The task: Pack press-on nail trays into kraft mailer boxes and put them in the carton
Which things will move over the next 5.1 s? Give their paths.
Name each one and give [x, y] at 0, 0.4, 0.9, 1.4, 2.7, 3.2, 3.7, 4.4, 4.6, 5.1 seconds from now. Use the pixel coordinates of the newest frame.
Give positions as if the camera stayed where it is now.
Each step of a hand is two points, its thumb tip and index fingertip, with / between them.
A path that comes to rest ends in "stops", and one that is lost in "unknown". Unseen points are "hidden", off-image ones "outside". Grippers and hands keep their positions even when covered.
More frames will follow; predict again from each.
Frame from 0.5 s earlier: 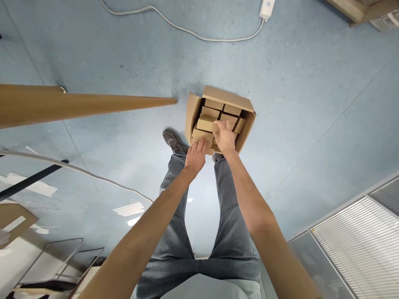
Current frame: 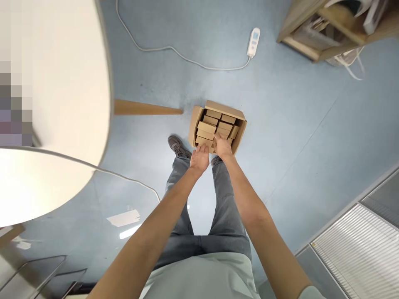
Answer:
left hand: [205, 155]/[209, 147] [209, 174]/[212, 163] [222, 219]/[228, 199] unknown
right hand: [213, 143]/[211, 134] [226, 171]/[218, 162] [248, 211]/[241, 207] outside unknown

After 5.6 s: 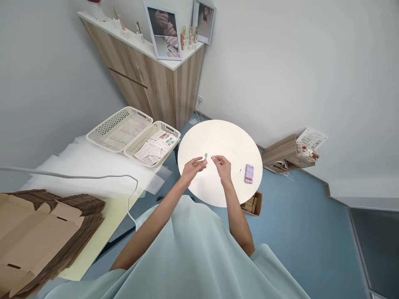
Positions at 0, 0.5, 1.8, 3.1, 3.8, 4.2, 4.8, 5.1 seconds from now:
press-on nail tray: [206, 158] [218, 163] [216, 164] [217, 163] [220, 161] [220, 163] [222, 166] [223, 168]
left hand: [208, 161]/[204, 158] [213, 165]/[209, 162] [218, 167]/[210, 158] [213, 161]/[221, 163] [217, 164]/[212, 162] [217, 166]/[212, 165] [218, 164]/[214, 159] [223, 165]/[217, 159]
right hand: [212, 157]/[213, 159] [224, 157]/[222, 161] [223, 158]/[222, 161] [225, 157]/[223, 158] [227, 158]/[225, 161] [228, 159]/[226, 162] [228, 172]/[226, 171] [228, 173]/[228, 171]

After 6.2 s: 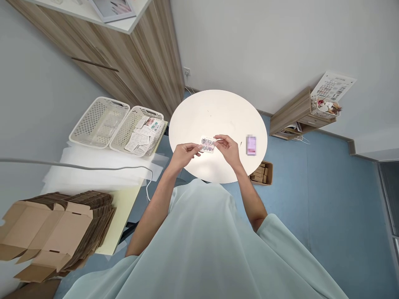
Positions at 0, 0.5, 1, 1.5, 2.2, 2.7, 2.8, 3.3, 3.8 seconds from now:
press-on nail tray: [208, 145] [197, 152] [190, 155] hidden hidden hidden hidden hidden [189, 156]
clear hinged plastic case: hidden hidden hidden hidden hidden hidden hidden [107, 140] [100, 136]
left hand: [205, 146]/[202, 149] [193, 151]/[193, 156] [165, 156]/[169, 157] [131, 161]/[127, 159] [106, 155]/[104, 152] [105, 159]/[101, 156] [104, 158]/[100, 155] [105, 156]/[102, 153] [103, 146]/[102, 142]
right hand: [215, 142]/[214, 138] [193, 157]/[192, 140] [187, 157]/[187, 145] [154, 148]/[155, 143] [97, 150]/[104, 139] [99, 153]/[107, 142] [98, 152]/[106, 142] [100, 149]/[104, 142] [90, 132]/[103, 127]

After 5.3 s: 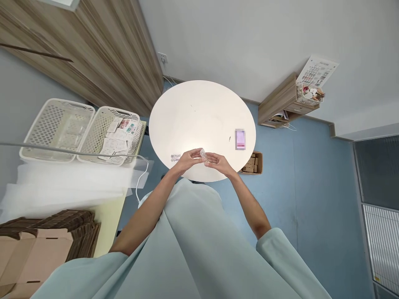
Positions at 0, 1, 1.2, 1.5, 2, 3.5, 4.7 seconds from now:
press-on nail tray: [176, 157] hidden hidden hidden [178, 155] [187, 150] [186, 157]
clear hinged plastic case: [203, 155] [186, 147] [180, 146] [172, 149] [154, 151] [187, 145] [185, 152]
left hand: [207, 161]/[204, 150] [178, 156]/[180, 140] [172, 152]/[173, 138] [169, 150]/[170, 142] [152, 151]/[150, 149] [183, 143]/[186, 141] [182, 148]/[186, 149]
right hand: [204, 164]/[203, 154] [192, 141]/[192, 147] [185, 139]/[187, 145] [173, 140]/[178, 145] [178, 159]/[179, 152] [191, 149]/[191, 146] [191, 138]/[191, 141]

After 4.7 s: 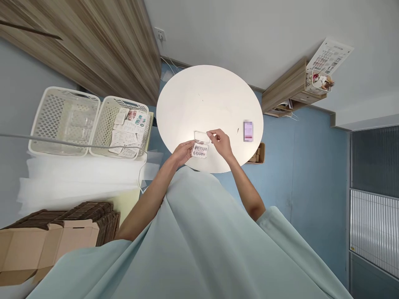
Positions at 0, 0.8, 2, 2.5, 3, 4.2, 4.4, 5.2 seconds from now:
press-on nail tray: [200, 150] [202, 150] [186, 149] stops
clear hinged plastic case: [201, 146] [202, 150] [186, 149] stops
white foam wrap sheet: hidden hidden hidden hidden hidden [102, 170] [102, 170] [110, 167]
left hand: [196, 141]/[200, 142] [199, 142]/[201, 143] [182, 154]/[179, 151] [182, 158]/[180, 154] [168, 165]/[167, 162] [120, 174]/[121, 164] [118, 176]/[125, 168] [107, 171]/[96, 169]
right hand: [209, 132]/[207, 135] [206, 154]/[207, 159] [188, 152]/[190, 156] [190, 154]/[191, 157] [182, 160]/[183, 159] [122, 178]/[122, 179] [124, 178]/[123, 179] [108, 171]/[108, 171]

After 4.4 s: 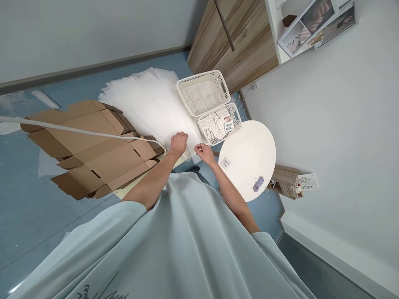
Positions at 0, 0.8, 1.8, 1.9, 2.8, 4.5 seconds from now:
white foam wrap sheet: [179, 126] [185, 130] [186, 133] [189, 135] [244, 162] [248, 165]
left hand: [185, 140]/[189, 139] [185, 132]/[178, 123] [178, 126]/[178, 127] [180, 127]/[180, 128] [259, 173]/[257, 167] unknown
right hand: [195, 149]/[194, 149] [198, 138]/[197, 138] [196, 116]/[194, 117] [193, 116]/[193, 118] [265, 164]/[262, 160] [264, 170]/[260, 170]

